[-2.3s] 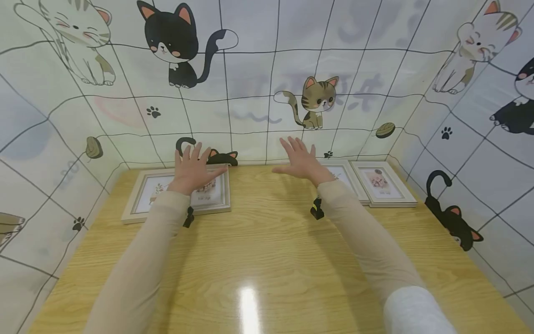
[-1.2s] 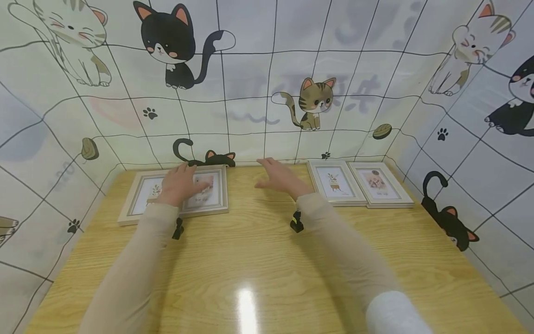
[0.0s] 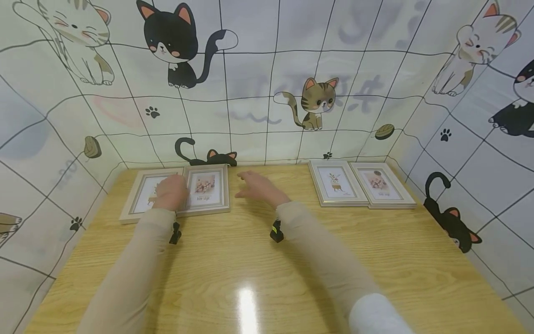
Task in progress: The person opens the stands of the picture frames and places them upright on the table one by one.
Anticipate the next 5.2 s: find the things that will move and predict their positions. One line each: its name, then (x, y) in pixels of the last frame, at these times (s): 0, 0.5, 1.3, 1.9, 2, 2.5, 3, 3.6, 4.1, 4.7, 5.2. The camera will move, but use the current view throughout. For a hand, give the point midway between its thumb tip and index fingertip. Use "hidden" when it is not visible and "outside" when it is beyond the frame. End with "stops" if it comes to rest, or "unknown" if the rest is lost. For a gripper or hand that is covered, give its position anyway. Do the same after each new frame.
beige picture frame with pink flower photo: (205, 189) (209, 190) (212, 191) (217, 181) (219, 179) (225, 173) (234, 168) (245, 164) (250, 165) (253, 165) (255, 165)
left hand: (183, 191) (186, 193) (191, 197) (195, 183) (196, 182) (203, 176) (214, 171) (225, 169) (232, 170) (237, 173) (240, 174)
right hand: (240, 185) (236, 198) (241, 198) (247, 192) (247, 190) (253, 182) (264, 176) (273, 171) (277, 169) (277, 155) (262, 153)

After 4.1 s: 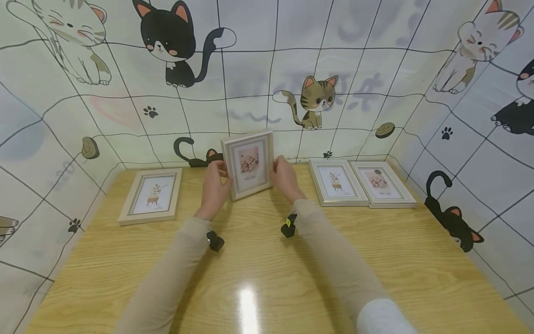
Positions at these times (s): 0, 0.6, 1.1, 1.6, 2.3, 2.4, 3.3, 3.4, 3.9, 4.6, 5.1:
beige picture frame with pink flower photo: (249, 165) (253, 165) (255, 165) (258, 165) (262, 164) (262, 164) (263, 167) stops
left hand: (231, 170) (236, 173) (239, 174) (244, 175) (251, 178) (252, 178) (255, 181) (254, 182) (257, 176) stops
right hand: (276, 169) (276, 155) (261, 152) (249, 160) (252, 163) (253, 163) (257, 165) (258, 167) stops

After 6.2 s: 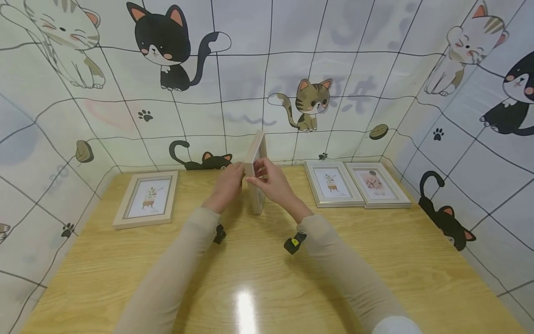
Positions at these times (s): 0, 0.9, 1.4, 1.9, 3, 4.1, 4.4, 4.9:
left hand: (247, 173) (250, 193) (256, 189) (254, 186) (245, 184) (242, 170) (240, 170) (236, 169)
right hand: (253, 173) (252, 173) (250, 172) (258, 162) (274, 161) (280, 162) stops

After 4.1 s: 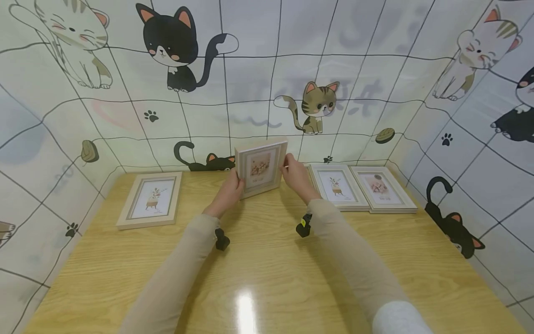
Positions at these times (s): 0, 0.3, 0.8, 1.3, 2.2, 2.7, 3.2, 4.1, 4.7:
left hand: (246, 172) (245, 172) (241, 171) (239, 172) (242, 184) (240, 185) (237, 176) (218, 176) (190, 178)
right hand: (285, 165) (284, 164) (283, 163) (283, 164) (283, 167) (283, 171) (283, 169) (269, 170) (242, 184)

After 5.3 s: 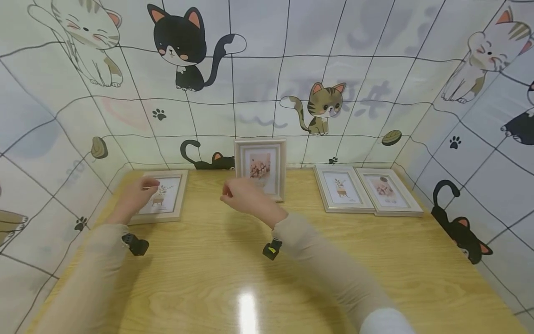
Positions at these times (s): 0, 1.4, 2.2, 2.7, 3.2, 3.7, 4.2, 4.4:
light wood picture frame with potted plant print: (159, 197) (161, 196) (169, 196) (174, 196) (178, 197) (179, 196) (180, 191) (181, 189)
left hand: (161, 184) (136, 206) (145, 204) (153, 205) (160, 206) (161, 207) (161, 202) (162, 201)
right hand: (226, 198) (205, 202) (197, 206) (200, 209) (204, 208) (205, 208) (208, 204) (209, 202)

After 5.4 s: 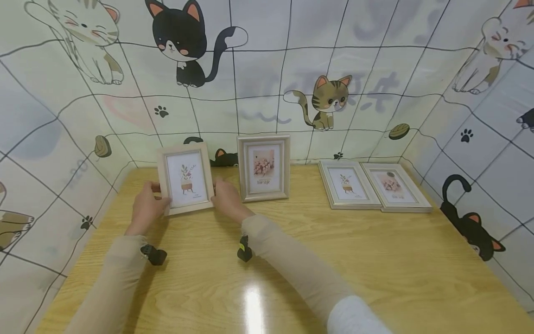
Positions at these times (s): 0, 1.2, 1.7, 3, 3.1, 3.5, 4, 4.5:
light wood picture frame with potted plant print: (186, 179) (188, 178) (191, 178) (208, 171) (210, 171) (214, 173) (216, 174) (218, 176)
left hand: (167, 193) (171, 194) (178, 197) (208, 201) (209, 202) (213, 198) (213, 188) (216, 186)
right hand: (216, 192) (216, 183) (202, 180) (201, 181) (205, 180) (213, 181) (216, 182) (220, 183)

